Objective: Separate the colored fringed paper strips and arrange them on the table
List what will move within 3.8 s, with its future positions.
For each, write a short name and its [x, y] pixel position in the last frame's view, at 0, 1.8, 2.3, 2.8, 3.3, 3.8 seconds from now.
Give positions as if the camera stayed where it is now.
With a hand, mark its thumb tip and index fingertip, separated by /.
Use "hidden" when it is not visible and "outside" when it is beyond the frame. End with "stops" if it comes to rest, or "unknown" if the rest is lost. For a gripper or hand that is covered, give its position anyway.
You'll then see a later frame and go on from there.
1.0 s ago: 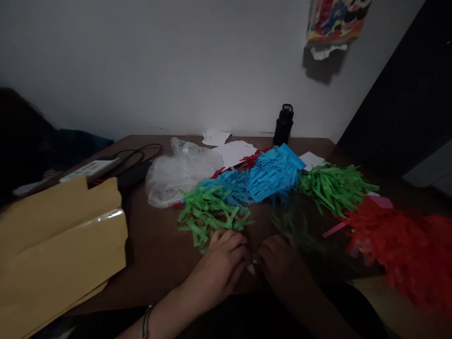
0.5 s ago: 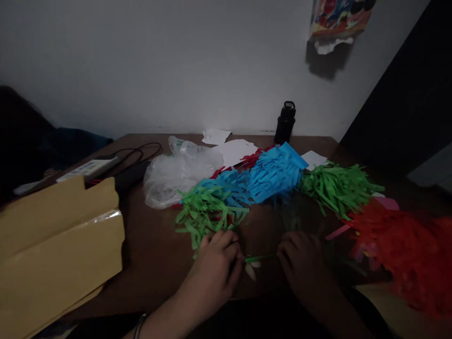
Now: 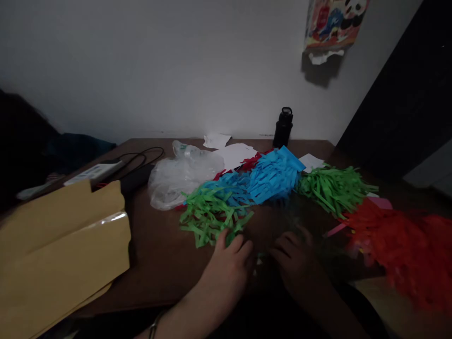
green fringed paper sheet: [218, 226] [212, 211] stops
green fringed paper sheet: [311, 243] hidden hidden hidden [285, 255] [285, 254]
left hand: [252, 256]/[250, 263] [171, 209]/[179, 212] [181, 190]/[181, 190] [234, 292]/[234, 260] [230, 287]/[234, 263] [235, 292]/[239, 269]

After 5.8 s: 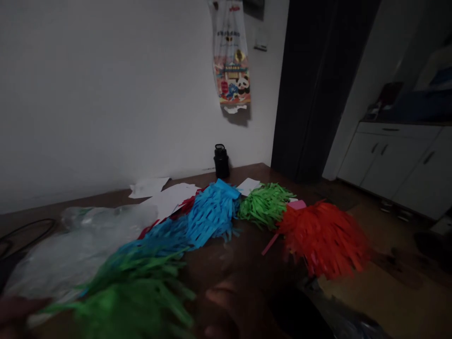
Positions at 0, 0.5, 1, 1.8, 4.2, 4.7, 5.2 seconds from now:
green fringed paper sheet: [183, 276] [145, 251] stops
pink fringed paper bundle: [297, 205] [297, 204] [300, 190] [268, 260] hidden hidden [179, 327]
orange fringed paper bundle: [323, 237] [323, 237] [322, 227] hidden [354, 292] [345, 259] [292, 242]
right hand: [208, 336]/[209, 296] [302, 196]/[298, 195] [308, 181]/[310, 183] [281, 188]/[283, 167] [372, 304]/[364, 300] [314, 200]/[305, 199] outside/[176, 322]

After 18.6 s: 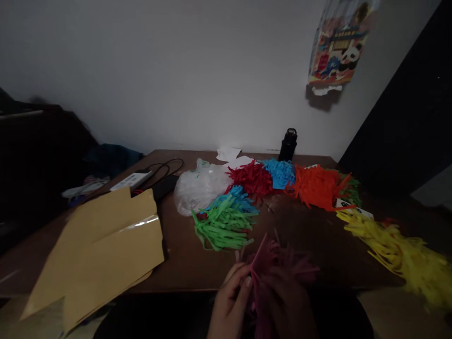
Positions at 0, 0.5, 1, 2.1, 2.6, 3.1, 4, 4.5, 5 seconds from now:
pink fringed paper bundle: [272, 268] [272, 277] [264, 282] [263, 282] [265, 282] [266, 283] [265, 282] stops
left hand: [251, 279]/[256, 267] [257, 280]/[262, 269] [253, 275]/[260, 267] [250, 281]/[255, 271] [250, 279]/[258, 273] [251, 279]/[259, 275] [254, 280]/[260, 274] [255, 282]/[261, 276] [255, 280]/[259, 270]
right hand: [265, 283]/[256, 280] [260, 283]/[260, 287] [259, 281]/[258, 289] [267, 275]/[266, 284] [265, 284]/[260, 283] [265, 284]/[265, 295] [262, 292]/[258, 294] [261, 292]/[258, 297] [264, 280]/[263, 286]

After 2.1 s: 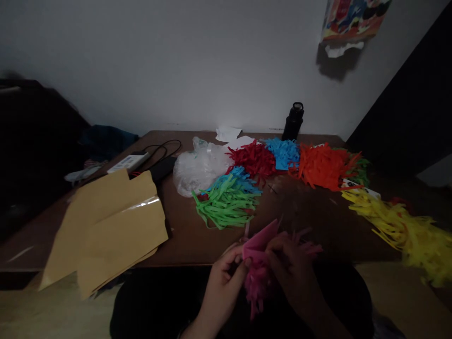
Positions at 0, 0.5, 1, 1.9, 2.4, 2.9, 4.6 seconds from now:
pink fringed paper bundle: [265, 259] [267, 259] [268, 260] [267, 259] [268, 260] [267, 257] [280, 247]
right hand: [269, 252]/[268, 261] [267, 261]/[262, 260] [267, 261]/[268, 271] [264, 268]/[261, 270] [263, 268]/[260, 273] [266, 257]/[265, 263] [370, 245]/[359, 239]

